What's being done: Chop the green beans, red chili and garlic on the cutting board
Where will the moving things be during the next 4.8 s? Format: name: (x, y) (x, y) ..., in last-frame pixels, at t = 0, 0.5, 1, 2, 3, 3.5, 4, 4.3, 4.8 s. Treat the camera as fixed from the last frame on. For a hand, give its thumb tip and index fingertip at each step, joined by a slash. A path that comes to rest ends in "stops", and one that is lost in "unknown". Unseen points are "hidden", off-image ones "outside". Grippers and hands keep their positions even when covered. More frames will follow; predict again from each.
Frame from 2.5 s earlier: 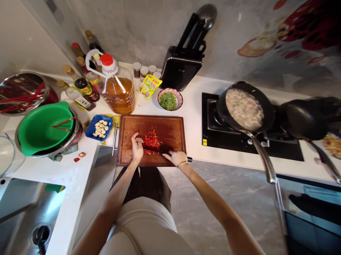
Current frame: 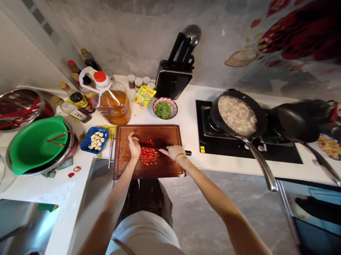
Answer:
black kitchen cleaver: (160, 146) (159, 153) (160, 156) (158, 164) (159, 152) (162, 147) (163, 151) (165, 154) (163, 163)
right hand: (161, 150)/(169, 153) (159, 156)/(167, 159) (158, 159)/(167, 162) (157, 166)/(165, 168) (157, 156)/(165, 157) (160, 149)/(168, 152) unknown

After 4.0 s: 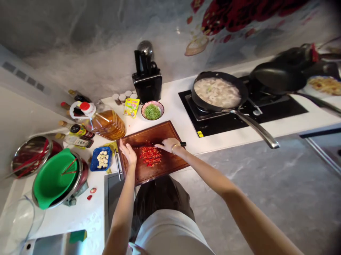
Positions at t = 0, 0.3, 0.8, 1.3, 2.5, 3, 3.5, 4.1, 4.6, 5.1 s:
black kitchen cleaver: (160, 148) (162, 150) (164, 159) (169, 160) (170, 160) (157, 158) (152, 159) (149, 158) (147, 158) (144, 157)
pile of chopped red chili: (150, 155) (149, 151) (146, 153) (145, 154) (145, 154) (143, 153) (141, 154) hidden hidden (156, 147)
left hand: (130, 146)/(124, 140) (160, 172)/(157, 159) (161, 168)/(160, 155) (146, 157)/(142, 147) (142, 154)/(142, 155) (139, 158)/(140, 158) (140, 167)/(135, 158) (117, 167)/(123, 163) (122, 164)/(125, 159) (132, 160)/(132, 160)

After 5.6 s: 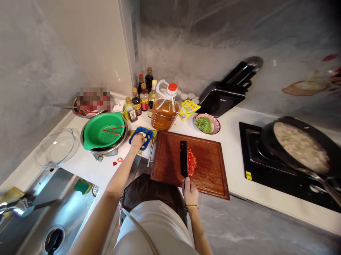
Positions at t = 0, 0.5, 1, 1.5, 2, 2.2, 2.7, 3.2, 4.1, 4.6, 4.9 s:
black kitchen cleaver: (184, 166) (183, 166) (186, 166) (196, 169) (203, 169) (199, 167) (186, 168) stops
small handful of peeled garlic cloves: hidden (143, 136) (162, 151) (172, 161) (172, 160) (173, 162) (175, 163) (176, 164) (177, 163) stops
left hand: (143, 139)/(141, 136) (143, 139)/(142, 136) (164, 153)/(164, 150) (172, 164)/(173, 160) (171, 163)/(172, 158) (173, 164)/(174, 156) (176, 166)/(174, 157) (175, 166)/(178, 161) (179, 169)/(179, 164) (178, 166)/(179, 160) (178, 166)/(178, 160)
right hand: (187, 178)/(182, 183) (185, 179)/(180, 184) (192, 174)/(185, 180) (205, 179)/(200, 187) (214, 176)/(211, 185) (209, 174)/(206, 184) (193, 178)/(191, 183) (192, 180)/(191, 186) stops

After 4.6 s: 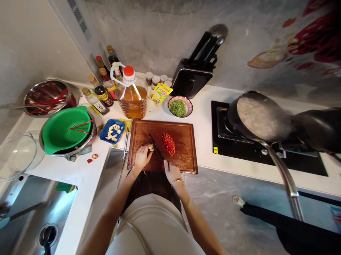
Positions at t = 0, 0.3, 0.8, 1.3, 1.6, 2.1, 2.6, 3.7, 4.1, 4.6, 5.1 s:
black kitchen cleaver: (159, 152) (158, 153) (157, 153) (157, 149) (156, 153) (153, 152) (157, 151) (155, 150) stops
right hand: (165, 161)/(166, 166) (164, 163)/(164, 167) (161, 162)/(164, 166) (162, 159)/(163, 162) (161, 161)/(163, 165) (158, 160)/(162, 163) (162, 160)/(164, 163) (160, 159)/(162, 162) (159, 161)/(162, 164) (158, 157)/(159, 160) (157, 158)/(160, 162)

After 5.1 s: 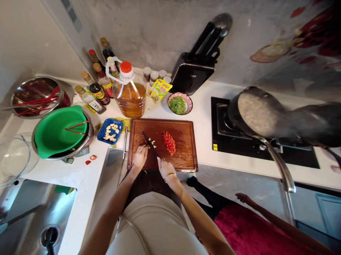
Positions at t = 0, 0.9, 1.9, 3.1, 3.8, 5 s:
black kitchen cleaver: (153, 149) (153, 149) (152, 147) (159, 142) (154, 148) (153, 147)
left hand: (147, 149)/(150, 148) (146, 149)/(148, 147) (146, 148)/(148, 147) (149, 141)/(151, 137) (146, 147)/(148, 146) (147, 148)/(149, 147)
right hand: (157, 158)/(160, 161) (158, 159)/(160, 162) (156, 157)/(158, 160) (163, 153)/(165, 155) (158, 157)/(160, 161) (158, 157)/(160, 161)

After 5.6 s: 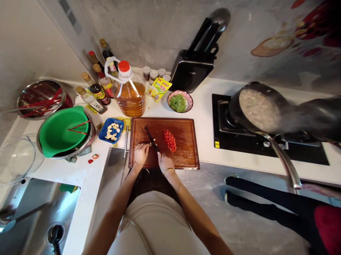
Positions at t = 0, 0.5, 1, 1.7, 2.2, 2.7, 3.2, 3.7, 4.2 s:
right hand: (158, 153)/(160, 157) (158, 154)/(160, 158) (158, 155)/(160, 159) (157, 154)/(159, 158) (156, 156)/(158, 158) (154, 153)/(156, 156) (161, 151)/(164, 154) (164, 151)/(166, 154) (162, 152)/(164, 155)

